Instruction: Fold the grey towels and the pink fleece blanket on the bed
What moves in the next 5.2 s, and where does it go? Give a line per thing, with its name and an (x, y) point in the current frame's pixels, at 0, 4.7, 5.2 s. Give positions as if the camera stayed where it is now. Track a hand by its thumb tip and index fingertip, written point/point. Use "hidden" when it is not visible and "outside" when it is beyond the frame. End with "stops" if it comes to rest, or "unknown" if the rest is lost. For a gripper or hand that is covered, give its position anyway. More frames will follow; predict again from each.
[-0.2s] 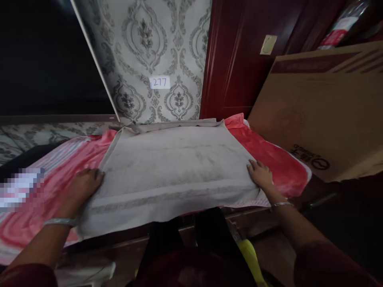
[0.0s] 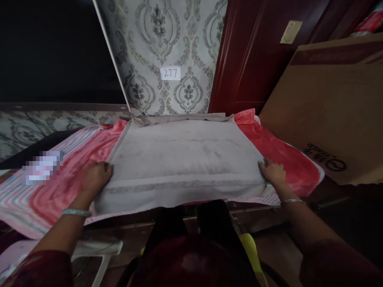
grey towel with woven bands: (184, 161) (172, 161) (175, 165)
right hand: (260, 162)/(265, 161) (251, 136)/(249, 136) (250, 138)/(249, 138)

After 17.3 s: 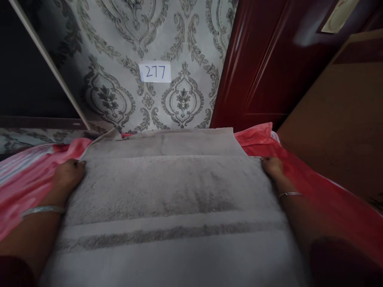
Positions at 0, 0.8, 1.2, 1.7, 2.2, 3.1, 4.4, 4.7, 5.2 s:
grey towel with woven bands: (174, 219) (185, 216) (172, 226) (184, 222) (170, 219) (173, 206) (173, 211) stops
left hand: (85, 162)/(82, 167) (85, 165)/(77, 163) (155, 199)/(157, 180) (104, 179)/(102, 171) (117, 177)/(121, 167) (147, 208)/(150, 187) (131, 214)/(138, 187) stops

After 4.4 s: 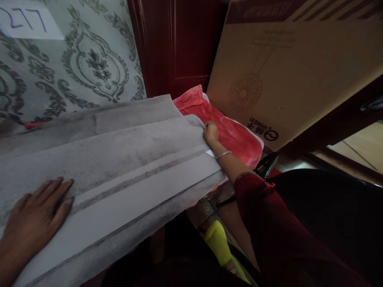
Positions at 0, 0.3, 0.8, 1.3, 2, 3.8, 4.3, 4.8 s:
grey towel with woven bands: (117, 182) (116, 184) (112, 182) (112, 184) (125, 188) stops
left hand: (68, 201)/(70, 177) (69, 202)/(70, 179) (68, 201)/(68, 175) (61, 188)/(63, 167) (172, 150)/(174, 140) (158, 154)/(156, 142) outside outside
right hand: (205, 126)/(204, 126) (205, 128)/(203, 129) (203, 129)/(203, 129) (208, 137)/(206, 131) (193, 155)/(195, 142) unknown

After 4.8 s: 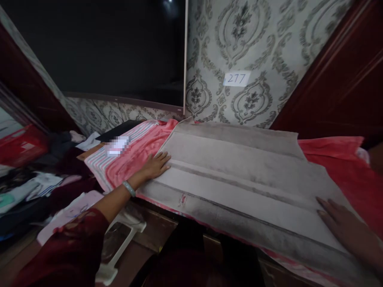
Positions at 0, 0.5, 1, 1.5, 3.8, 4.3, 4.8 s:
grey towel with woven bands: (230, 177) (230, 177) (230, 177) (230, 177) (223, 175) (219, 173) (242, 176)
left hand: (169, 166)/(171, 157) (197, 160)/(197, 150) (196, 161)/(192, 149) (196, 161)/(191, 150) (153, 165)/(149, 167) (156, 159)/(153, 161) (181, 142)/(180, 142)
right hand: (325, 213)/(318, 197) (241, 177)/(237, 167) (203, 158)/(199, 150) (195, 145)/(193, 140) unknown

